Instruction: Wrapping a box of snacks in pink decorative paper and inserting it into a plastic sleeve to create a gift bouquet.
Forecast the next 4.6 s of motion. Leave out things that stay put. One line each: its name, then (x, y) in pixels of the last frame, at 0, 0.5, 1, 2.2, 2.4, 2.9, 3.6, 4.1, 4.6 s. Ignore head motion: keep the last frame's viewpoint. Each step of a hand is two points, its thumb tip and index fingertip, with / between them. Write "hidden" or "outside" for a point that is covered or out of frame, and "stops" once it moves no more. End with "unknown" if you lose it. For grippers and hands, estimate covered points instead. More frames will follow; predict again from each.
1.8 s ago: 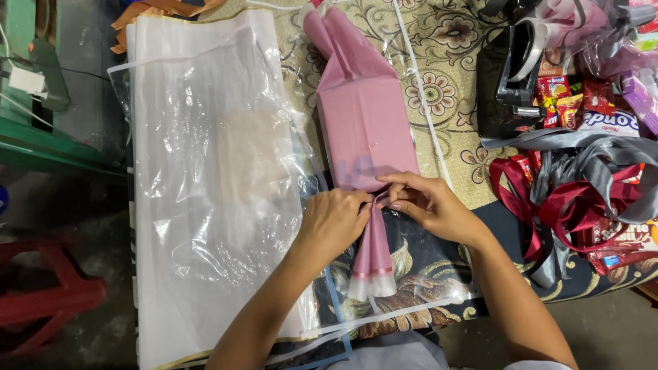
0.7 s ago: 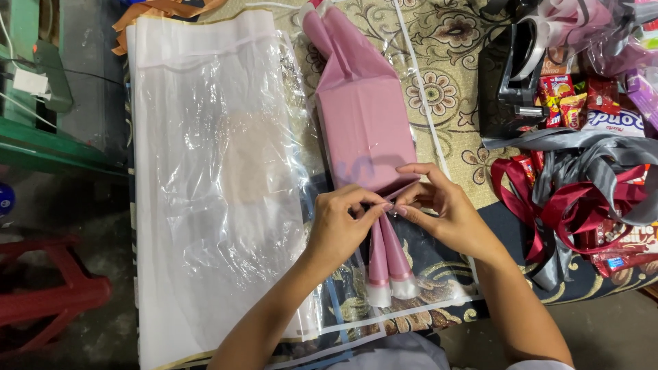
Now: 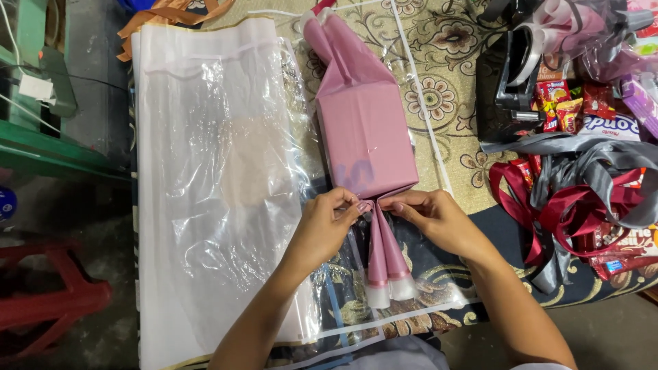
left hand: (359, 207)/(359, 207) (368, 195)/(368, 202) (372, 199)/(372, 208) (371, 204)/(374, 213) (372, 207)/(374, 215) (371, 210)/(372, 213) (370, 208)/(374, 211) (371, 211)/(375, 219) (371, 213)/(375, 226)
right hand: (392, 206)/(378, 204) (387, 202)/(378, 203) (385, 205)/(382, 207) (386, 200)/(384, 205) (385, 202)/(384, 205) (381, 203)/(384, 207) (373, 211)/(378, 206) stops

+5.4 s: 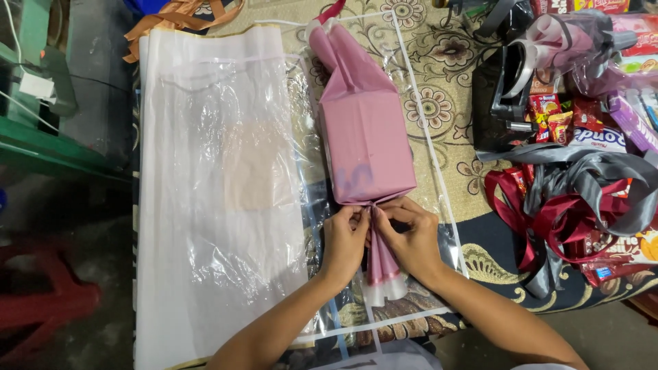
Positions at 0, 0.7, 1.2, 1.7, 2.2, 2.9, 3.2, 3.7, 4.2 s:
left hand: (366, 210)/(370, 215) (314, 198)/(301, 169) (340, 157)/(331, 120) (335, 102)/(336, 70) (335, 103)/(354, 83) (382, 119)/(366, 97) (378, 114)/(361, 96) (380, 119)/(360, 99) (381, 113)/(368, 86)
right hand: (373, 211)/(371, 221) (373, 204)/(369, 197) (384, 148)/(378, 135) (390, 97)/(387, 74) (395, 86)/(382, 66) (372, 72)/(375, 99) (359, 47)/(367, 67) (363, 38)/(371, 57) (509, 91)/(513, 110)

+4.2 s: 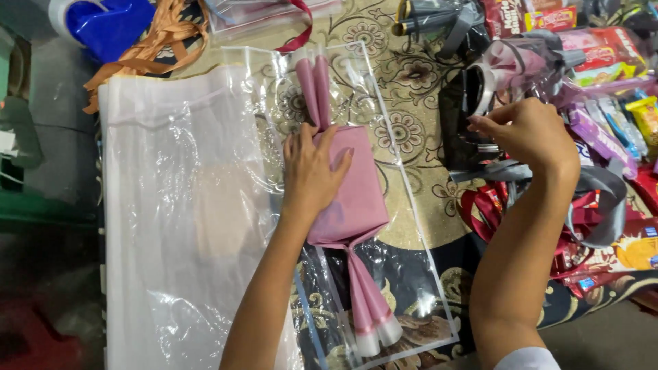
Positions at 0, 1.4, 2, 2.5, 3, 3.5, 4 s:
piece of clear tape: hidden (487, 157) (487, 148) (342, 111) (329, 120) (323, 123) (323, 122)
right hand: (473, 119)/(479, 136) (494, 170)/(497, 175) (492, 152)/(497, 166) (350, 112)/(344, 113) (326, 119)/(324, 121) (331, 123)/(317, 122) (333, 123)/(316, 119)

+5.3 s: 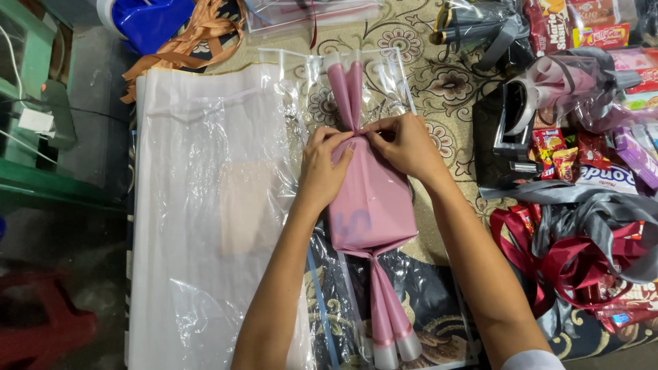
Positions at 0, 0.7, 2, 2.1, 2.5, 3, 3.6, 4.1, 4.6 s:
left hand: (350, 151)/(352, 135) (351, 135)/(343, 134) (343, 136)/(344, 133) (342, 138)/(343, 133) (340, 136)/(349, 136) (351, 145)/(353, 134) (347, 158)/(342, 116) (353, 213)/(343, 153) (362, 204)/(354, 150)
right hand: (367, 137)/(362, 132) (361, 142)/(353, 138) (362, 147)/(353, 135) (363, 148)/(354, 135) (361, 148)/(352, 135) (357, 146)/(350, 134) (361, 157)/(354, 117) (354, 165)/(349, 134) (373, 186)/(365, 149)

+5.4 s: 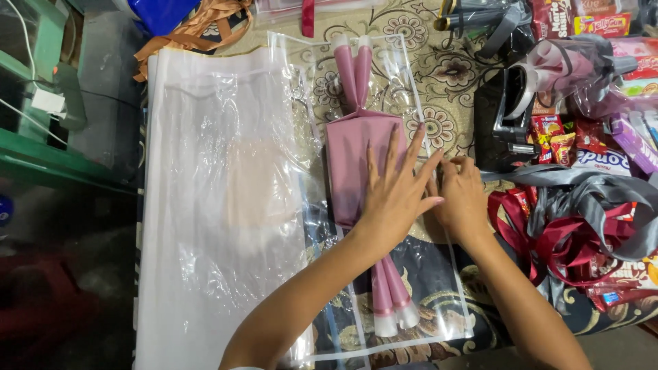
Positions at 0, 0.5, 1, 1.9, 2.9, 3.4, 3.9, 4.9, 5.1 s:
clear plastic sheet with white border: (311, 196) (314, 197) (315, 196) (313, 195) (310, 194) (297, 196) stops
left hand: (440, 199)/(440, 150) (417, 184)/(412, 165) (411, 187)/(410, 165) (425, 191)/(403, 176) (421, 174)/(410, 130) (387, 165)/(386, 142) (394, 162)/(393, 151) (388, 161)/(390, 152) (401, 179)/(393, 147)
right hand: (428, 182)/(440, 164) (422, 169)/(425, 169) (423, 169)/(423, 167) (420, 172)/(421, 171) (419, 171)/(419, 168) (397, 186)/(393, 162) (384, 202)/(385, 191) (400, 65)/(397, 91) (507, 97)/(503, 116)

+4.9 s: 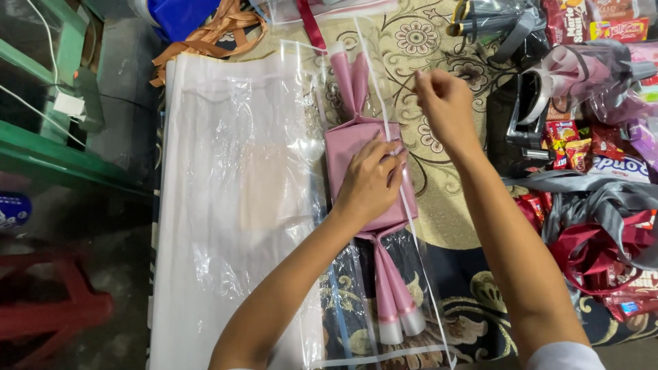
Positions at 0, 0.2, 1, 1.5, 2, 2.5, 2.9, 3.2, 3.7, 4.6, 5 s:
piece of clear tape: hidden hidden (546, 150) (536, 176) (393, 156) (394, 159) hidden hidden hidden hidden hidden
left hand: (403, 167)/(405, 157) (416, 184)/(408, 153) (410, 192)/(413, 159) (410, 196)/(407, 138) (405, 199)/(398, 123) (405, 200)/(399, 125) (313, 170)/(298, 146) (306, 193)/(285, 182) (309, 185)/(310, 187) (358, 198)/(347, 190) (357, 196)/(340, 176)
right hand: (417, 71)/(413, 97) (524, 103)/(520, 122) (551, 157)/(549, 172) (538, 178)/(537, 180) (403, 171)/(395, 167) (391, 172)/(384, 153) (390, 174)/(392, 170) (353, 190)/(344, 179) (321, 197)/(326, 189) (312, 133)/(322, 124) (336, 122)/(341, 123)

